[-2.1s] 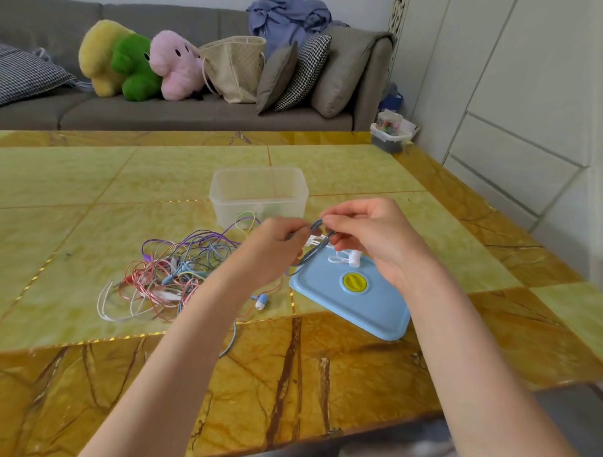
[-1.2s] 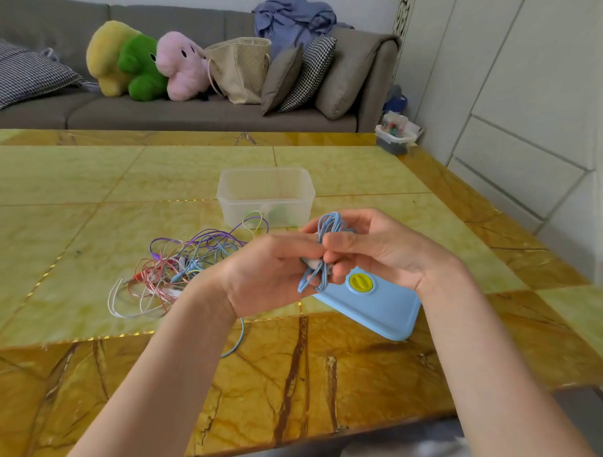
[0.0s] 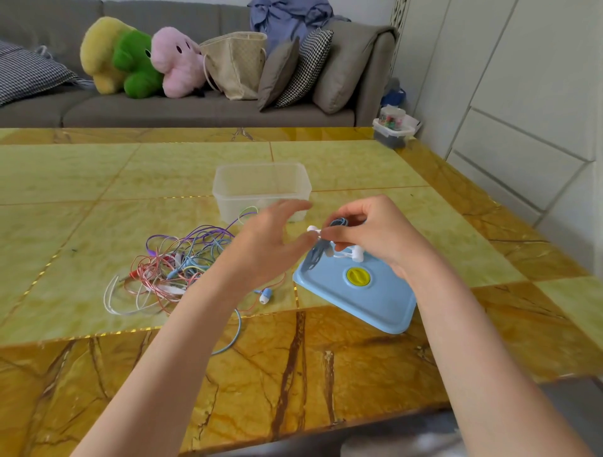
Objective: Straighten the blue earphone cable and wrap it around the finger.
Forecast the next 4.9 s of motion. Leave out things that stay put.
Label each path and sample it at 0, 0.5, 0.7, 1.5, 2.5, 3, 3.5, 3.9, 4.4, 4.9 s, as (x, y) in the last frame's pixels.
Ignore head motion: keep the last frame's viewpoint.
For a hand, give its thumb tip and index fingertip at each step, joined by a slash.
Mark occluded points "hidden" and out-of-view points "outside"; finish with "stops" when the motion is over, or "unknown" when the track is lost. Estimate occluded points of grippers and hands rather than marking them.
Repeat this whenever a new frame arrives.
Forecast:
blue earphones: (326, 240) (335, 216) (280, 200) (274, 218) (294, 231) (289, 223) (323, 214) (335, 206) (349, 205) (352, 230)
white magnetic cable tie: hidden hidden (326, 237) (308, 253) (323, 235) (321, 222) (340, 219) (382, 206) (410, 224) (332, 216)
bunch of white cable ties: (343, 250) (343, 250) (343, 250) (307, 255) (340, 255) (339, 249) (327, 250) (349, 219) (364, 241) (341, 255)
left hand: (313, 227)/(316, 203) (327, 219)/(328, 240) (271, 204)/(279, 223) (266, 221)/(277, 237) (302, 229)/(306, 227) (296, 219)/(302, 221) (323, 214)/(332, 224) (331, 209)/(339, 220) (341, 207)/(349, 221) (353, 225)/(366, 235)
right hand: (318, 235)/(320, 230) (326, 215)/(323, 212) (355, 205)/(345, 205) (311, 243)/(307, 259) (333, 253)/(328, 234) (334, 231)/(330, 239) (341, 231)/(347, 231) (382, 208)/(387, 209) (399, 207)/(400, 209) (343, 208)/(329, 210)

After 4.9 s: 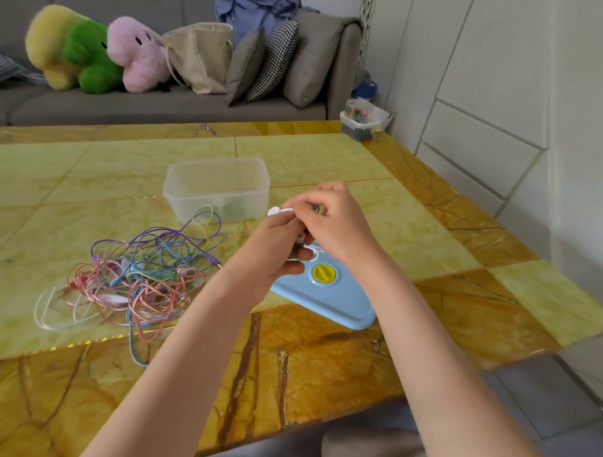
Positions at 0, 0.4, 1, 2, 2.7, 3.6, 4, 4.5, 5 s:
blue earphones: (303, 226) (277, 222) (274, 218) (267, 209) (264, 201) (274, 217) (286, 218) (281, 218) (267, 198)
white magnetic cable tie: (283, 212) (252, 208) (253, 205) (248, 197) hidden hidden hidden (294, 232) (271, 214)
left hand: (304, 221)/(315, 231) (278, 207)/(285, 228) (259, 218)/(261, 236) (261, 200)/(252, 209) (252, 191)/(251, 200) (268, 210)/(274, 220) (281, 214)/(280, 219) (284, 219)/(280, 227) (264, 198)/(271, 206)
right hand: (293, 203)/(279, 206) (283, 220)/(258, 209) (267, 228)/(261, 217) (269, 227)/(267, 204) (273, 217)/(282, 207) (275, 221)/(267, 224) (281, 218)/(280, 221) (296, 233)/(287, 237) (280, 216)/(270, 207)

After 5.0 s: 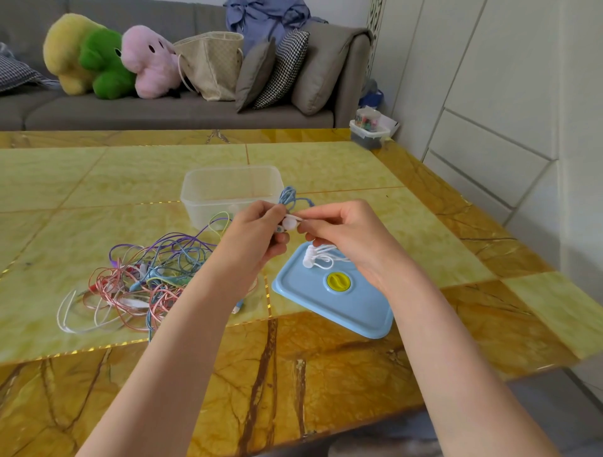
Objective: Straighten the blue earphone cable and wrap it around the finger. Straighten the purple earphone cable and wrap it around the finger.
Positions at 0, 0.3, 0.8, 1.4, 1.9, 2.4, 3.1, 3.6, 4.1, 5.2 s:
blue earphones: (286, 206) (283, 204) (284, 214) (287, 208) (285, 203) (292, 216) (296, 210) (253, 165) (243, 190) (243, 190)
white magnetic cable tie: (290, 222) (292, 212) (284, 221) (286, 209) (282, 208) (289, 217) (297, 208) (253, 164) (243, 190) (243, 190)
tangled bunch of earphones: (151, 278) (151, 278) (151, 278) (151, 278) (151, 278) (151, 278) (151, 278) (151, 278) (151, 278) (170, 290)
left hand: (284, 206)/(291, 215) (286, 201)/(294, 208) (281, 215)/(292, 222) (275, 191)/(293, 222) (270, 187)/(280, 205) (288, 203)/(290, 219) (270, 196)/(287, 209) (230, 215)/(235, 214) (225, 241)/(243, 243) (203, 243)/(220, 238)
right hand: (299, 225)/(290, 216) (301, 219)/(298, 212) (285, 220)/(288, 237) (292, 211)/(285, 222) (286, 229)/(276, 223) (293, 221)/(289, 214) (305, 212)/(308, 202) (262, 166)/(257, 172) (266, 222)/(253, 224) (254, 258)/(247, 254)

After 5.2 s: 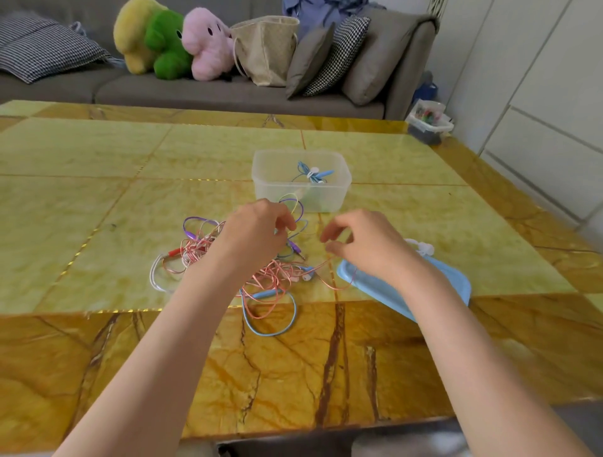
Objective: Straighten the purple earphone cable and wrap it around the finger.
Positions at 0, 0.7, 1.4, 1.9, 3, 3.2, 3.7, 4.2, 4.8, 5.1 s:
purple earphones: (205, 226) (205, 226) (205, 226) (205, 226) (205, 226) (253, 223) (263, 213) (331, 121) (349, 208) (341, 226)
pink earphones: (269, 271) (326, 222) (374, 211) (331, 252) (321, 266) stops
tangled bunch of earphones: (240, 264) (273, 251) (287, 251) (260, 244) (262, 272) (262, 272) (266, 272) (269, 265) (262, 250) (262, 250)
left hand: (279, 222)/(293, 219) (295, 198)/(299, 186) (288, 226)/(293, 223) (248, 219)/(269, 208) (294, 255)/(296, 245) (286, 261)/(311, 250) (275, 253)/(303, 246) (271, 213)/(281, 220) (352, 188)/(354, 170) (343, 198)/(345, 199)
right hand: (326, 241)/(318, 237) (359, 187)/(351, 177) (417, 186)/(408, 170) (368, 231)/(347, 226) (304, 253)/(303, 263) (296, 194)/(274, 200) (283, 197)/(275, 204) (391, 87)/(388, 85) (360, 175)/(360, 173) (374, 200)/(363, 205)

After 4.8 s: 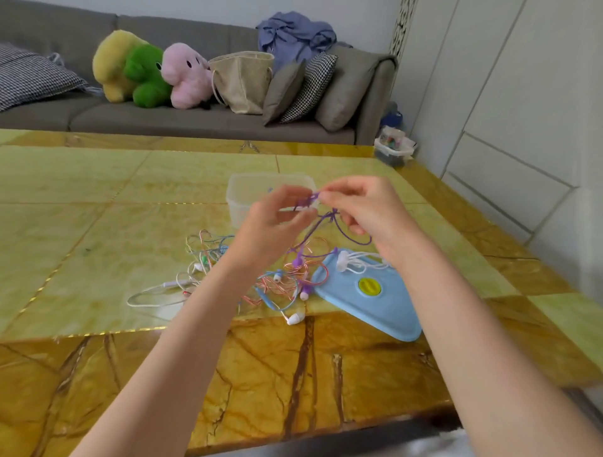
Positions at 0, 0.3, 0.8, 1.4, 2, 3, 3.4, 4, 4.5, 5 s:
purple earphones: (318, 226) (316, 242) (316, 236) (323, 239) (320, 230) (331, 227) (352, 225) (378, 220) (354, 239) (357, 254)
left hand: (313, 208)/(315, 192) (307, 217)/(309, 218) (304, 208)/(310, 227) (314, 211)/(326, 233) (282, 204)/(296, 219) (296, 197)/(307, 202) (279, 196)/(287, 196) (352, 220)/(373, 193) (309, 206)/(300, 232) (329, 278)/(327, 286)
right hand: (320, 196)/(319, 195) (335, 218)/(325, 223) (351, 217)/(350, 219) (346, 197)/(352, 208) (359, 215)/(369, 216) (352, 210)/(349, 217) (399, 191)/(400, 193) (401, 174)/(405, 185) (388, 170)/(386, 206) (389, 182)/(389, 210)

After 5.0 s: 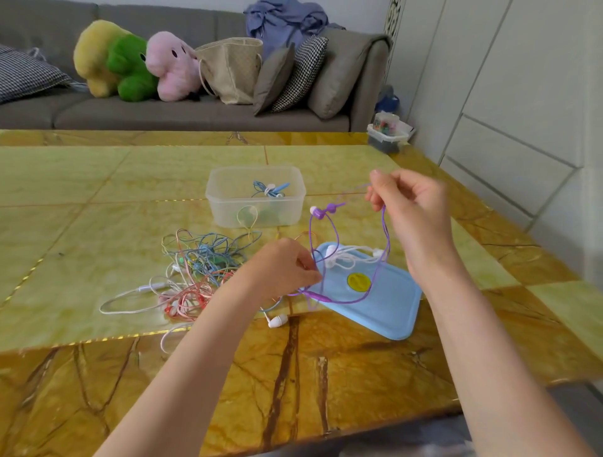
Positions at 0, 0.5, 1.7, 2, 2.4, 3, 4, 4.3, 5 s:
purple earphones: (341, 250) (344, 232) (348, 228) (337, 222) (351, 286) (353, 287) (353, 279) (331, 270) (336, 272)
left hand: (315, 275)/(312, 285) (306, 171)/(315, 190) (321, 213)/(333, 226) (293, 181)/(305, 199) (307, 204)/(316, 226) (330, 194)/(351, 222) (354, 223)/(397, 242) (312, 177)/(346, 167) (342, 250)/(369, 256)
right hand: (373, 171)/(373, 201) (345, 242)/(362, 220) (382, 137)/(332, 166) (394, 195)/(374, 174) (334, 214)/(336, 185) (334, 202)/(330, 221) (352, 191)/(351, 209) (319, 238)/(321, 252) (348, 201)/(345, 222)

